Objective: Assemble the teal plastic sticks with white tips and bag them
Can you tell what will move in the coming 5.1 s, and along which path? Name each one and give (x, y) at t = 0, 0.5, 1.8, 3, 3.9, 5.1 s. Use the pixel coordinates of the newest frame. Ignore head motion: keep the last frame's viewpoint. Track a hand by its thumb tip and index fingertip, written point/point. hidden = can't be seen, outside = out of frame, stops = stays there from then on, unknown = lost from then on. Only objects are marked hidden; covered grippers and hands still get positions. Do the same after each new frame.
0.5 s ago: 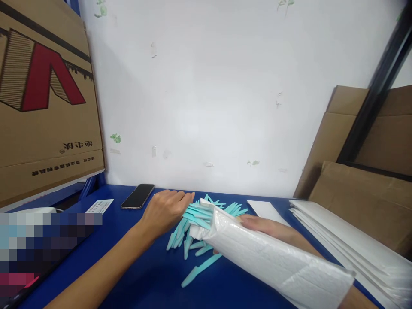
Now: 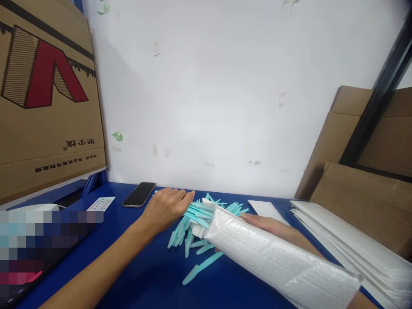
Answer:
bunch of teal plastic sticks: (198, 214) (202, 225) (205, 219) hidden hidden hidden
white bubble mailer: (277, 261) hidden (241, 277) (244, 225) (244, 238) (224, 265)
left hand: (187, 195)/(182, 206) (198, 204)/(195, 211) (202, 215)/(216, 203) (212, 218)/(219, 202) (236, 240)/(234, 227) (208, 206)/(214, 205)

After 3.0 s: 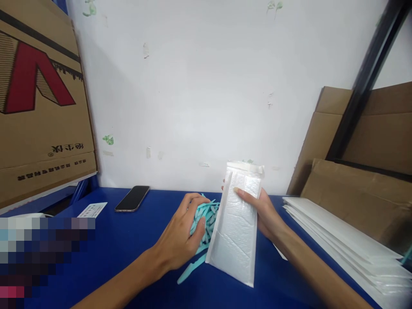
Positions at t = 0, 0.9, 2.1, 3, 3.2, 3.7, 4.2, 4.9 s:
white bubble mailer: (236, 224) (235, 236) (217, 264) (216, 264) (216, 264) (217, 266) (202, 270) (252, 255)
left hand: (205, 218)/(211, 203) (227, 239)/(227, 226) (201, 207)/(206, 206) (203, 210)/(210, 209) (201, 212)/(210, 210) (213, 226)/(215, 223) (201, 210)/(202, 229) (192, 203)/(205, 213)
right hand: (239, 189)/(233, 178) (253, 181)/(250, 174) (231, 202)/(219, 204) (223, 205)/(222, 195) (223, 205)/(223, 197) (225, 212)/(222, 206) (211, 224)/(209, 212) (252, 194)/(251, 201)

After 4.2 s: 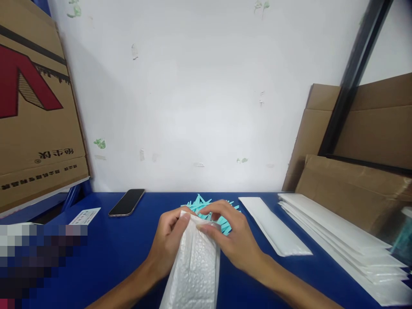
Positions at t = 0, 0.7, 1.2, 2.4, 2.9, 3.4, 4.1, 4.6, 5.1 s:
white bubble mailer: (193, 273) (242, 254) (310, 239) (270, 223) stops
white bubble mailer: (330, 223) (330, 223) (330, 223) (330, 223) (331, 222) (329, 221) (283, 189) (303, 212) (301, 219)
left hand: (192, 212)/(194, 231) (183, 205)/(197, 214) (189, 210)/(203, 218) (200, 233)/(201, 241) (204, 252)/(201, 256) (201, 261)/(198, 262) (196, 265)/(200, 264) (199, 263)/(200, 260) (200, 261)/(203, 261)
right hand: (203, 225)/(201, 213) (243, 194)/(242, 200) (289, 183)/(286, 191) (267, 187)/(267, 187) (279, 200)/(290, 199) (279, 197)/(296, 195) (254, 181)/(261, 168) (257, 193)/(268, 186) (236, 225)/(219, 203)

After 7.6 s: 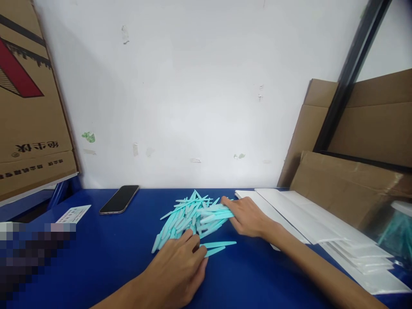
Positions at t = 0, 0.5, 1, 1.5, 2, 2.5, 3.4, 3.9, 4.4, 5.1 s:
bunch of teal plastic sticks: (216, 215) (202, 227) (169, 238) (164, 220) (132, 198) (143, 205) (137, 199) (169, 210) (187, 217) (186, 234)
teal plastic stick: hidden (213, 252) (187, 274) (196, 248) (208, 247) (208, 247) (208, 247) hidden hidden hidden
teal plastic stick: hidden hidden hidden hidden (208, 209) (232, 227) (233, 227) (233, 227) (233, 227) hidden
left hand: (203, 258)/(201, 267) (194, 217)/(198, 203) unknown
right hand: (232, 215)/(226, 212) (204, 240)/(198, 233) (164, 247)/(161, 236) (164, 206)/(151, 231) (216, 203)/(214, 199) (231, 203)/(229, 198) (221, 198)/(219, 200) (194, 218)/(172, 236) (195, 224)/(184, 235) (204, 206)/(208, 224)

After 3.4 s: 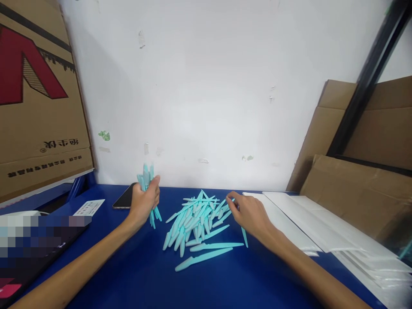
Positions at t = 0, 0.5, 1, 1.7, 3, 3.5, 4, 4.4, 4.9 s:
bunch of teal plastic sticks: (149, 196) (183, 207) (198, 215) (197, 232) (197, 230) (196, 232) (198, 233) stops
left hand: (164, 177)/(152, 193) (198, 182)/(187, 210) (215, 197)/(202, 216) (216, 219)/(217, 222) (212, 213)/(218, 216) (215, 221)/(217, 232) (217, 223)/(214, 232) (217, 217)/(218, 231) (217, 215)/(221, 226)
right hand: (229, 199)/(227, 200) (205, 216)/(184, 232) (205, 223)/(194, 232) (214, 206)/(218, 223) (223, 197)/(215, 205) (221, 199)/(220, 208) (213, 211)/(220, 224) (215, 205)/(214, 217) (216, 205)/(217, 221)

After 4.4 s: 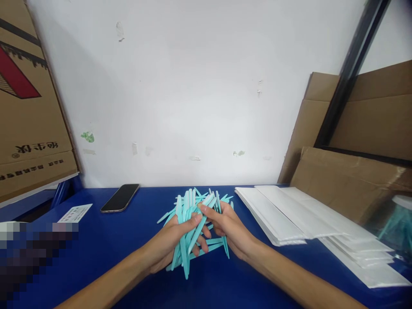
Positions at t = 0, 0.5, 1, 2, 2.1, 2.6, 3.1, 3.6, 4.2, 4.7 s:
bunch of teal plastic sticks: (187, 230) (188, 230) (174, 217) (188, 233) (188, 233) (209, 220) (209, 224) (232, 210) (230, 211) (229, 211)
left hand: (205, 214)/(208, 228) (205, 212)/(211, 223) (191, 202)/(198, 206) (198, 229)/(195, 249) (199, 230)/(194, 250) (194, 224)/(210, 225) (203, 221)/(217, 236) (189, 200)/(196, 203) (180, 210)/(182, 196) (174, 200)/(183, 196)
right hand: (203, 203)/(203, 214) (204, 203)/(206, 219) (228, 183)/(228, 189) (201, 208)/(213, 222) (201, 208)/(214, 223) (218, 189)/(222, 205) (206, 200)/(206, 212) (221, 184)/(217, 186) (218, 187)/(214, 189) (218, 190)/(212, 189)

